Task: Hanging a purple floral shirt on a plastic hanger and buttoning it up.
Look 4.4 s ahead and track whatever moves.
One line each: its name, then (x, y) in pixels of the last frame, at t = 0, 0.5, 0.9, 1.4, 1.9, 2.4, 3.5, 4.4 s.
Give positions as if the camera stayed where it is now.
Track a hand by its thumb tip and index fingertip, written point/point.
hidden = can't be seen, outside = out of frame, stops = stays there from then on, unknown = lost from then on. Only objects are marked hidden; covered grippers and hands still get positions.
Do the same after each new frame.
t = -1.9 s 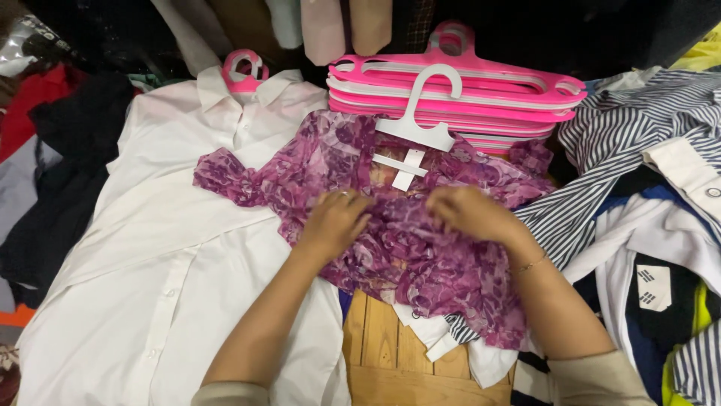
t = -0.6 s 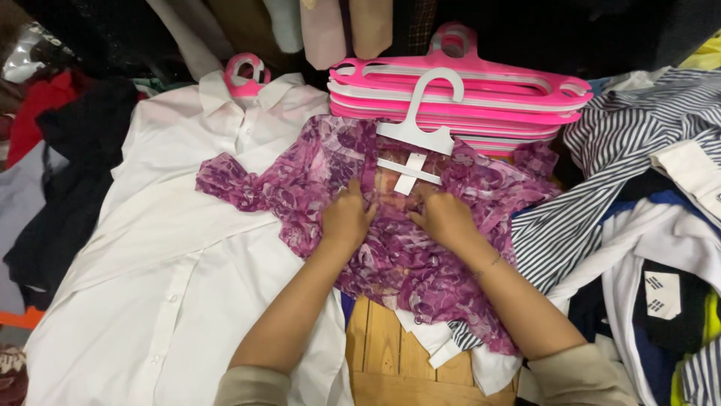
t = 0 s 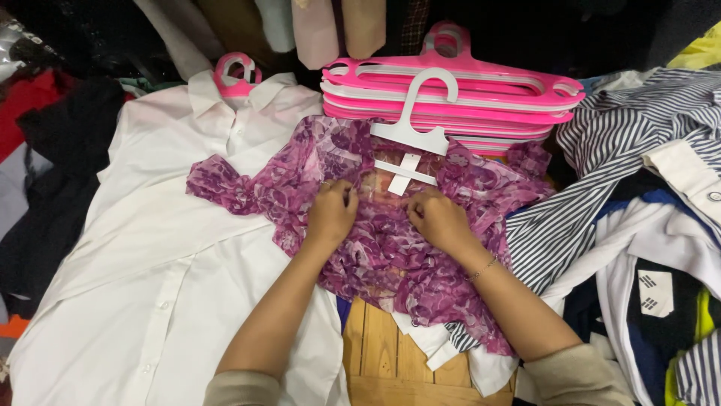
left hand: (356, 195)/(352, 192) (372, 201)/(374, 191) (374, 200)/(374, 185) (361, 190)/(368, 188) (380, 205)/(372, 170) (382, 204)/(365, 162) (384, 209)/(378, 175) (382, 202)/(379, 175)
right hand: (409, 217)/(411, 212) (405, 211)/(409, 206) (399, 202)/(398, 194) (403, 194)/(402, 185) (394, 208)/(392, 196) (389, 209)/(389, 200) (391, 207)/(390, 197) (400, 201)/(413, 192)

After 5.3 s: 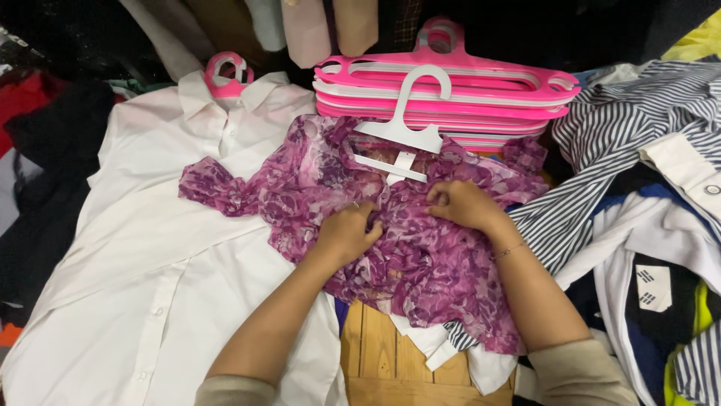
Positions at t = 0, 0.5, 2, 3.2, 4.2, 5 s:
purple floral shirt: (394, 224) (398, 225) (410, 223) (407, 227) (404, 227) (402, 228)
white plastic hanger: (399, 133) (399, 133) (398, 134) (404, 169) (401, 142) (401, 141)
left hand: (381, 225)/(376, 212) (379, 218)/(376, 209) (390, 207)/(386, 197) (387, 202)/(392, 185) (349, 187)/(347, 173) (378, 207)/(374, 204)
right hand: (429, 212)/(428, 202) (426, 209)/(427, 198) (475, 170)/(477, 157) (455, 192)/(446, 166) (442, 171)/(442, 165) (404, 199)/(403, 194)

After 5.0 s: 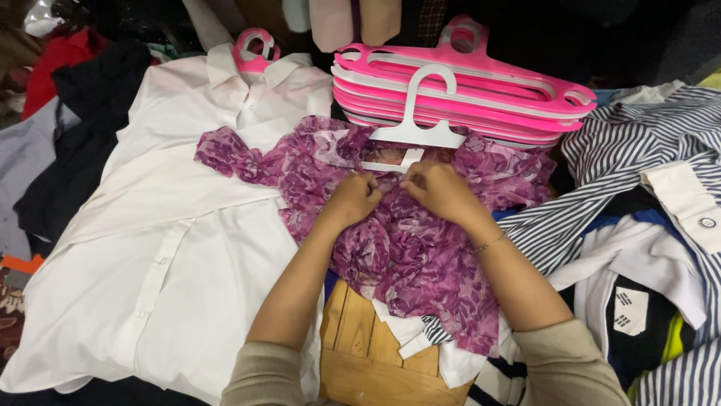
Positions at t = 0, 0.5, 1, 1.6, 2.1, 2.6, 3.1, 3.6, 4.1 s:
left hand: (381, 195)/(379, 192) (374, 190)/(392, 184) (375, 207)/(394, 160) (360, 199)/(379, 183) (371, 195)/(380, 182) (372, 187)/(378, 182) (376, 187)/(386, 172) stops
right hand: (406, 190)/(406, 186) (401, 219)/(398, 213) (402, 210)/(399, 204) (400, 217)/(396, 212) (406, 213)/(405, 187) (423, 168)/(425, 157) (402, 198)/(401, 191) (412, 201)/(402, 188) (407, 190)/(402, 183)

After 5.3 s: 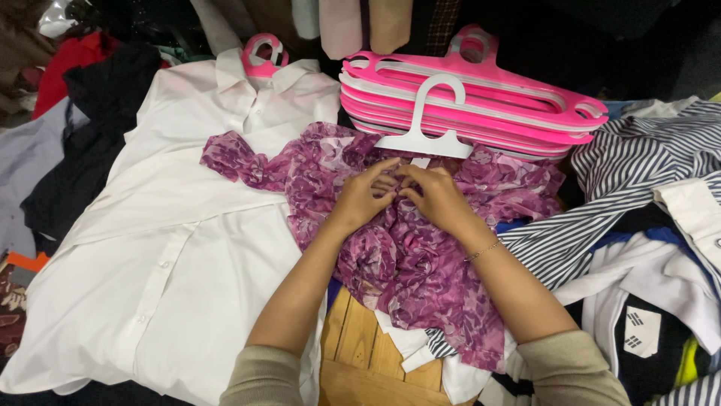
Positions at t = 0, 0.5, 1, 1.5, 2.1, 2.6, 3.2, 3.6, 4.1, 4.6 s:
left hand: (392, 196)/(396, 158) (395, 195)/(399, 156) (396, 194)/(402, 156) (393, 196)/(396, 154) (384, 205)/(394, 177) (383, 199)/(392, 178) (384, 181)/(393, 164) (383, 186)/(396, 166) (388, 189)/(395, 161) (392, 190)/(398, 161)
right hand: (402, 196)/(395, 171) (402, 189)/(402, 180) (408, 184)/(410, 183) (411, 178)/(411, 179) (397, 206)/(391, 202) (402, 215)/(397, 212) (401, 199)/(397, 193) (398, 192)/(395, 189) (402, 187)/(402, 180) (404, 189)/(403, 182)

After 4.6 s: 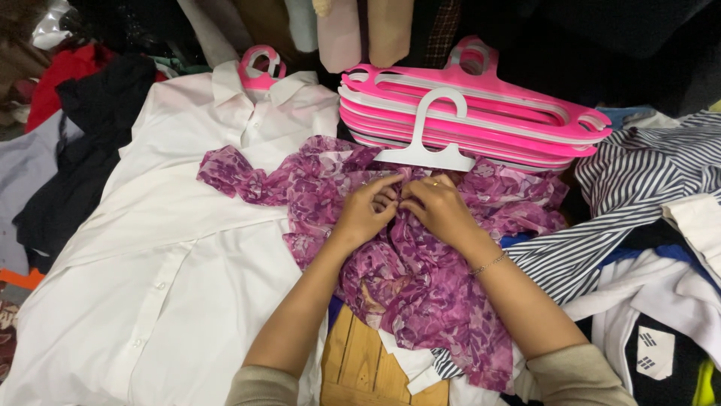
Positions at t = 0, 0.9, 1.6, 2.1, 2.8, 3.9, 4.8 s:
left hand: (394, 206)/(399, 176) (397, 207)/(381, 152) (399, 206)/(400, 187) (398, 220)/(395, 188) (387, 221)/(395, 213) (381, 213)/(394, 195) (394, 207)/(378, 161)
right hand: (405, 205)/(405, 198) (406, 195)/(407, 194) (409, 193)/(405, 192) (425, 177)/(422, 177) (403, 239)/(403, 233) (409, 219)/(401, 218) (401, 203)/(405, 205)

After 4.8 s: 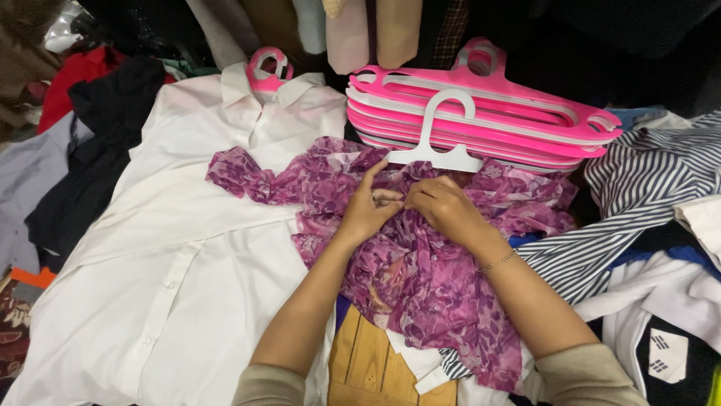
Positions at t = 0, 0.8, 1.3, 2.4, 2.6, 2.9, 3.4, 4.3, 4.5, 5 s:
left hand: (401, 207)/(385, 161) (402, 211)/(392, 162) (404, 210)/(400, 166) (388, 211)/(401, 209) (389, 214)/(403, 192) (388, 229)/(400, 199) (380, 223)/(388, 214) (391, 204)/(393, 181) (392, 207)/(393, 182) (398, 210)/(398, 172)
right hand: (408, 203)/(412, 205) (409, 208)/(408, 201) (412, 205)/(414, 203) (423, 186)/(422, 181) (406, 216)/(403, 212) (417, 244)/(412, 237) (399, 223)/(395, 219) (400, 206)/(402, 207) (402, 209)/(405, 208) (401, 207)/(401, 193)

